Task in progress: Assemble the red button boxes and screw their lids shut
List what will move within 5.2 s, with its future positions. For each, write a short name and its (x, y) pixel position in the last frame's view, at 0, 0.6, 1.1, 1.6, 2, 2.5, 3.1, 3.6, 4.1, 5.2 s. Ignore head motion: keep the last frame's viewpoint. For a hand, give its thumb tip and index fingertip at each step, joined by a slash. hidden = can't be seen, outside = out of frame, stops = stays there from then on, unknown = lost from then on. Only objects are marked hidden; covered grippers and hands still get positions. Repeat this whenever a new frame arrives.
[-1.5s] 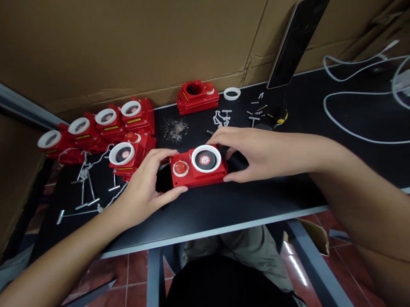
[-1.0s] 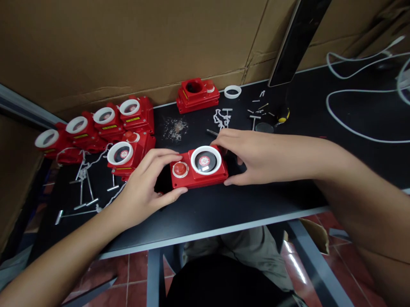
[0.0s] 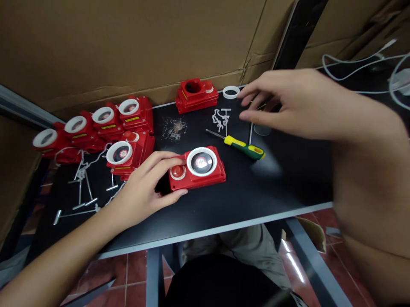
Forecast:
red button box with white ring: (197, 169) (197, 167) (196, 168) (196, 161) (184, 153) (186, 151) (195, 158) (189, 160) stops
left hand: (183, 187)/(184, 165) (185, 189)/(181, 155) (171, 188)/(172, 147) (176, 185)/(169, 146) (179, 181)/(161, 143) (178, 181)/(162, 143) (185, 192)/(181, 163) (182, 188)/(170, 176) (181, 185)/(187, 180) (186, 184)/(186, 173)
right hand: (240, 119)/(237, 107) (283, 97)/(271, 100) (271, 112)/(271, 116) (267, 108)/(271, 112) (246, 184)/(239, 188) (219, 165)/(220, 164) (227, 170)/(230, 172) (219, 161)/(220, 160) (210, 171)/(213, 173) (212, 170)/(209, 177)

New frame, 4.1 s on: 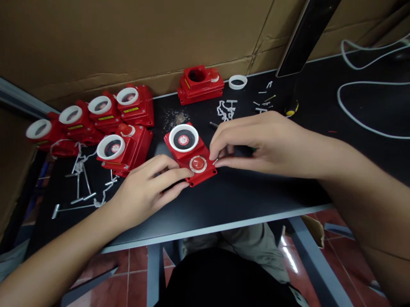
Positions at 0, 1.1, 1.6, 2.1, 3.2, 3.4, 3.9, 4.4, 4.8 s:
green and yellow screwdriver: (214, 125) (214, 125) (214, 125) (247, 141) (280, 77) (267, 89) (254, 98) (255, 94) (256, 99)
left hand: (183, 181)/(189, 176) (187, 180)/(188, 168) (184, 180)/(185, 167) (176, 174)/(176, 178) (176, 181)/(183, 180) (178, 181)/(191, 176) (181, 184)/(199, 172) (182, 184)/(203, 173) (182, 185)/(202, 172)
right hand: (215, 166)/(217, 169) (216, 165)/(213, 173) (219, 160)/(216, 164) (248, 145)/(256, 141) unknown

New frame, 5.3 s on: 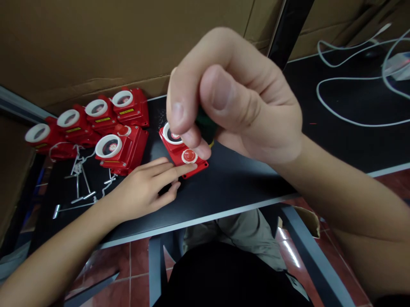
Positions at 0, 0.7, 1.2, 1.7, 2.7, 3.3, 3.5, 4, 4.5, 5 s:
green and yellow screwdriver: hidden (209, 108) (225, 101) hidden (247, 100) (236, 102) (233, 100) (236, 99) (234, 103) (227, 109)
left hand: (178, 181)/(199, 168) (177, 179)/(198, 168) (178, 177)/(174, 174) (182, 174)/(160, 139) (187, 171)/(170, 127) (189, 174)/(174, 127) stops

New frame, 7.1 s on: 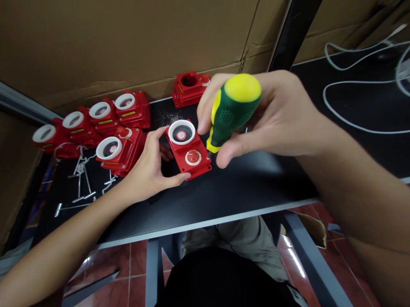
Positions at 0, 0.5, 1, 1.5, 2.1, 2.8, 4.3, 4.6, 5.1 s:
green and yellow screwdriver: (228, 117) (225, 112) (219, 114) (238, 112) (223, 109) (224, 107) (222, 112) (219, 110) (215, 110)
right hand: (208, 172)/(209, 142) (196, 171)/(209, 136) (211, 170)/(219, 136) (215, 172)/(210, 136) (198, 170)/(218, 129) (197, 165)/(226, 126) (176, 159)/(224, 119) (176, 165)/(215, 120) (198, 154)/(210, 126)

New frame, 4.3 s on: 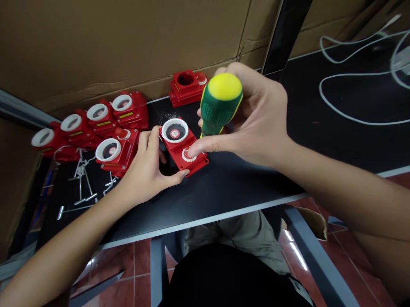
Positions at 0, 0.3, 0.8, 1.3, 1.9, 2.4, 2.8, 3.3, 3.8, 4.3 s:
red button box with white ring: (183, 147) (183, 147) (183, 147) (183, 149) (183, 152) (190, 152) stops
green and yellow screwdriver: (218, 109) (215, 108) (211, 107) (248, 50) (214, 134) (220, 122) (231, 84) (271, 67) (259, 78) (252, 90)
small silver screw: hidden hidden (205, 151) (205, 150) (205, 144) (204, 138) (204, 134) stops
left hand: (185, 173)/(172, 133) (186, 173)/(170, 129) (186, 173)/(169, 129) (189, 176)/(162, 129) (189, 177)/(162, 132) (187, 168)/(169, 133) (186, 169)/(172, 145) stops
right hand: (175, 157)/(220, 116) (174, 164)/(212, 118) (196, 152)/(207, 123) (203, 98)/(228, 89) (204, 149)/(215, 145) (209, 142)/(221, 138) (217, 101)/(225, 105) (264, 84)/(269, 82) (248, 95)/(264, 91) (241, 105)/(255, 97)

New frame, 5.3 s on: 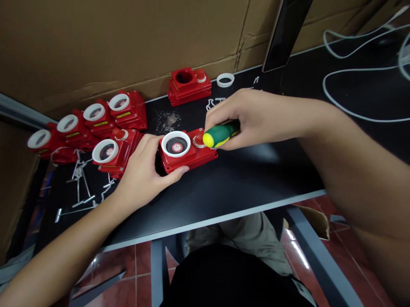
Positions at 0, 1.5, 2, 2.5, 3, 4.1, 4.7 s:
green and yellow screwdriver: (224, 133) (244, 75) (256, 59) (251, 72) (237, 80) (237, 90) (223, 92)
right hand: (216, 148)/(217, 146) (206, 101)/(225, 96) (209, 73)/(229, 102) (208, 104)/(224, 104) (231, 128)/(220, 95) (208, 158)/(221, 120) (219, 139)/(220, 119)

